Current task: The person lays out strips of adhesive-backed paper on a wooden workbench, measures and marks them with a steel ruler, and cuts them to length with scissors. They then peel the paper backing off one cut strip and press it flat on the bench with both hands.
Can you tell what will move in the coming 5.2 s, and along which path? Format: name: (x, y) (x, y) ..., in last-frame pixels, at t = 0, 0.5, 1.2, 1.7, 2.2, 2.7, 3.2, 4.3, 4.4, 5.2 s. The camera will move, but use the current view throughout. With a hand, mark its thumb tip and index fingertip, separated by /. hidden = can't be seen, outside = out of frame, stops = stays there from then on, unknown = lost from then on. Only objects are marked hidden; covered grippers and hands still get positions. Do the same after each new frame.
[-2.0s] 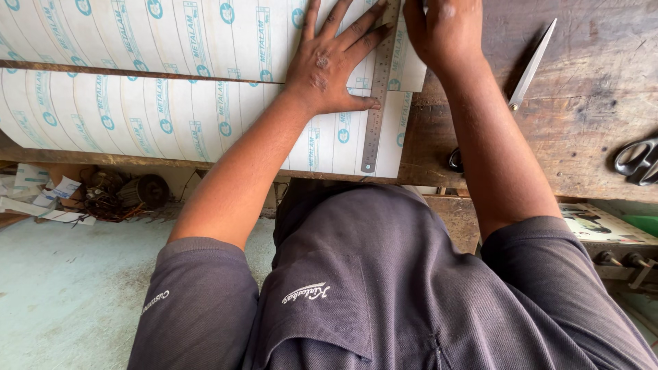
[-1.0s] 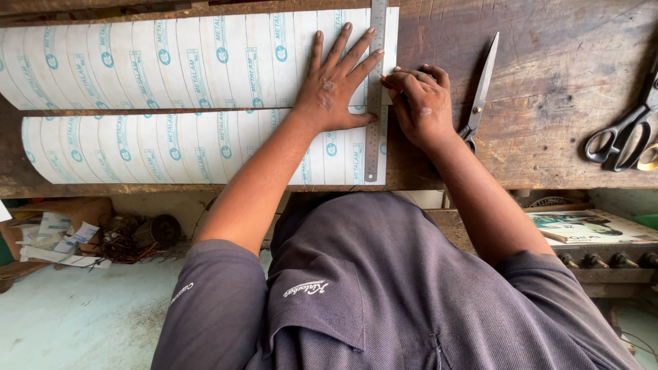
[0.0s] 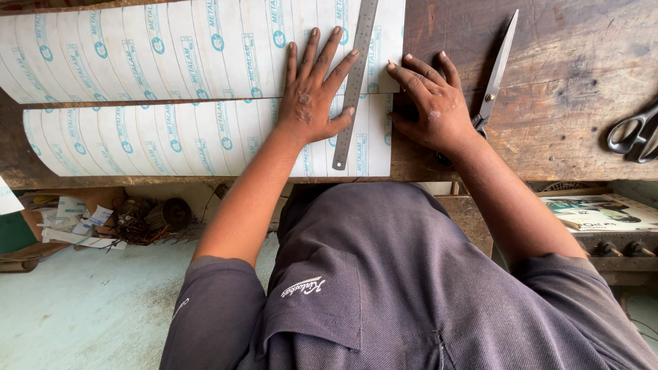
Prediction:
steel ruler: (356, 72) (355, 75) (356, 77) (353, 76) (354, 75) (362, 75) (380, 72) (386, 76) stops
small pencil: (391, 63) (393, 63) (394, 64) (391, 63) (391, 62) (392, 63) (391, 62) (435, 20) hidden hidden
left hand: (349, 109)/(357, 51) (349, 109)/(358, 52) (350, 108)/(359, 52) (347, 110)/(356, 53) (347, 108)/(356, 52) (359, 114)/(361, 54) (379, 115)/(384, 45) (382, 114)/(391, 39) (382, 114)/(390, 40) (383, 113)/(385, 48)
right hand: (392, 116)/(392, 66) (393, 116)/(394, 66) (394, 115)/(395, 68) (390, 115)/(392, 68) (391, 113)/(392, 67) (391, 115)/(393, 66) (390, 113)/(391, 67) (446, 37)/(444, 28) (438, 17)/(438, 11) (422, 1)/(426, 6)

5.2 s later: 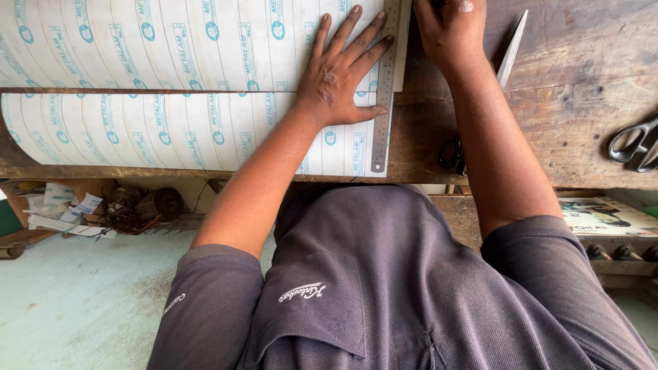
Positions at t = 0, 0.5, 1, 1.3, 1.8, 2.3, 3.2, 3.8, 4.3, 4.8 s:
steel ruler: (387, 74) (387, 74) (387, 74) (387, 74) (387, 74) (387, 74) (370, 59) (189, 81) (8, 105) (54, 189)
small pencil: hidden hidden hidden (413, 122) hidden hidden hidden hidden (173, 160) (159, 176)
left hand: (379, 110)/(384, 44) (385, 112)/(385, 43) (384, 112)/(383, 45) (387, 112)/(394, 36) (379, 83)/(370, 49) (272, 126)/(263, 111) (216, 160)/(194, 110) (185, 141)/(188, 108) (62, 139)/(74, 131) (83, 225)/(101, 218)
right hand: outside/(428, 1) outside/(424, 9) (417, 14)/(415, 15) (416, 118)/(408, 112) (489, 118)/(488, 118) (393, 150)/(396, 162) (361, 87)/(397, 77) (215, 126)/(229, 115) (176, 163)/(185, 152) (171, 186)/(175, 173)

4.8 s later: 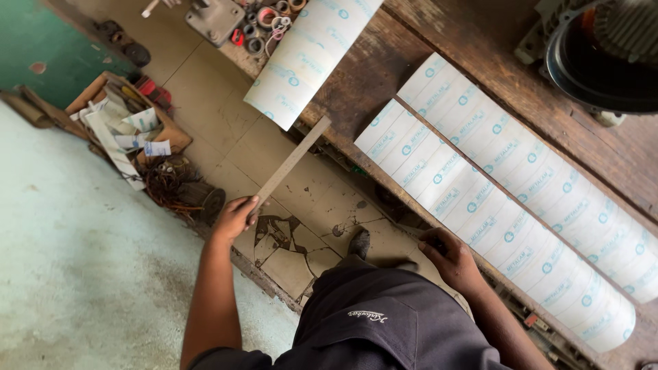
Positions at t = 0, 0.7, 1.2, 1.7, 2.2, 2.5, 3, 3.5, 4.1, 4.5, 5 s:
steel ruler: (291, 162) (301, 122) (352, 125) (344, 111) (353, 45) (366, 35) hidden hidden hidden hidden hidden
wider printed paper strip: (535, 175) (535, 175) (535, 175) (535, 175) (535, 175) (535, 175) (535, 175) (535, 175) (519, 178) (547, 213) (547, 213)
large curled printed paper sheet: (327, 36) (327, 36) (327, 36) (328, 20) (311, 10) (314, 8) outside stops
left hand: (257, 197)/(267, 203) (269, 148)/(272, 153) (318, 166)/(323, 170) (298, 126)/(308, 133) (273, 110)/(286, 121) (271, 111)/(284, 122) (294, 143)/(299, 157) (438, 213)/(440, 211) (581, 305)/(612, 274) (597, 325)/(631, 307) (594, 331)/(617, 297)
right hand: (421, 246)/(422, 238) (404, 238)/(404, 232) (327, 163)/(332, 157) (313, 147)/(334, 125) (316, 86)/(324, 80) (342, 72)/(357, 57) (371, 127)/(377, 107) (504, 289)/(512, 289) (624, 276)/(636, 271) (650, 351)/outside outside

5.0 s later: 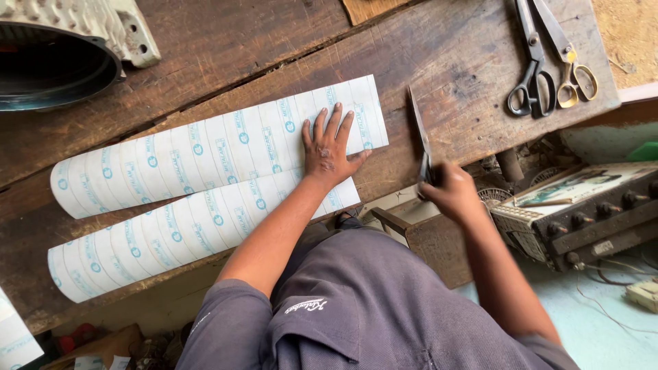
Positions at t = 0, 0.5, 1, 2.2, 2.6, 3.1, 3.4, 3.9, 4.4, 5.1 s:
black-handled scissors: (426, 146) (424, 214) (437, 182) (403, 178) (401, 178) (399, 178) (401, 178) (401, 180) (401, 179) (398, 159)
left hand: (368, 153)/(350, 113) (380, 170)/(360, 116) (378, 165)/(357, 111) (381, 165)/(366, 118) stops
right hand: (424, 187)/(434, 175) (446, 243)/(439, 245) (450, 209)/(453, 203) (411, 208)/(411, 208) (413, 207)/(408, 207) (409, 204)/(405, 208) (411, 207)/(408, 210) (409, 211)/(411, 213) (407, 215)/(413, 216) (406, 183)/(408, 191)

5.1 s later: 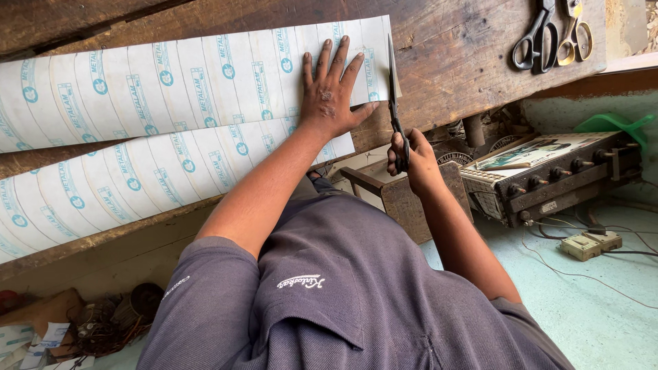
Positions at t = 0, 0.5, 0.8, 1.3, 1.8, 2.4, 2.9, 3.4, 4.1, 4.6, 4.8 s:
black-handled scissors: (394, 105) (393, 100) (393, 100) (395, 99) (393, 101) (395, 84) (394, 85) (394, 86) (393, 73) (411, 55) (441, 56)
right hand: (397, 134)/(397, 143) (396, 126)/(395, 135) (395, 123)/(393, 132) (395, 125)/(397, 133) (393, 127)/(397, 134) (395, 102)/(396, 116) (392, 105)/(395, 117) (392, 110)/(399, 119) (392, 95)/(397, 108) (407, 82)/(404, 87) (431, 91)/(442, 90)

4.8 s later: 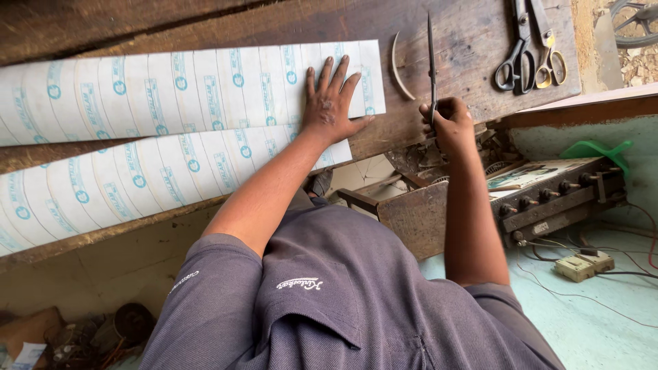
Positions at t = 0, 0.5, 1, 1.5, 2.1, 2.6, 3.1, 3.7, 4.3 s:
narrower printed paper strip: (164, 173) (164, 173) (164, 173) (164, 173) (164, 173) (164, 173) (177, 158) (158, 155) (151, 162)
black-handled scissors: (432, 74) (443, 57) stops
thin paper offcut: (395, 69) (391, 46) (144, 166) (15, 303) (41, 251) (41, 251) (41, 251) hidden hidden
left hand: (371, 120)/(355, 73) (334, 105)/(325, 84) (126, 207)/(135, 199) outside (156, 282)/(155, 265) (148, 225)/(142, 225) (47, 191)/outside outside outside
right hand: (423, 106)/(434, 106) (398, 72)/(401, 72) (156, 206)/(158, 200) (130, 305)/(127, 291) (187, 270)/(192, 259) (269, 185)/(280, 169) (333, 120)/(350, 102) (348, 95)/(377, 73) (374, 113)/(380, 77)

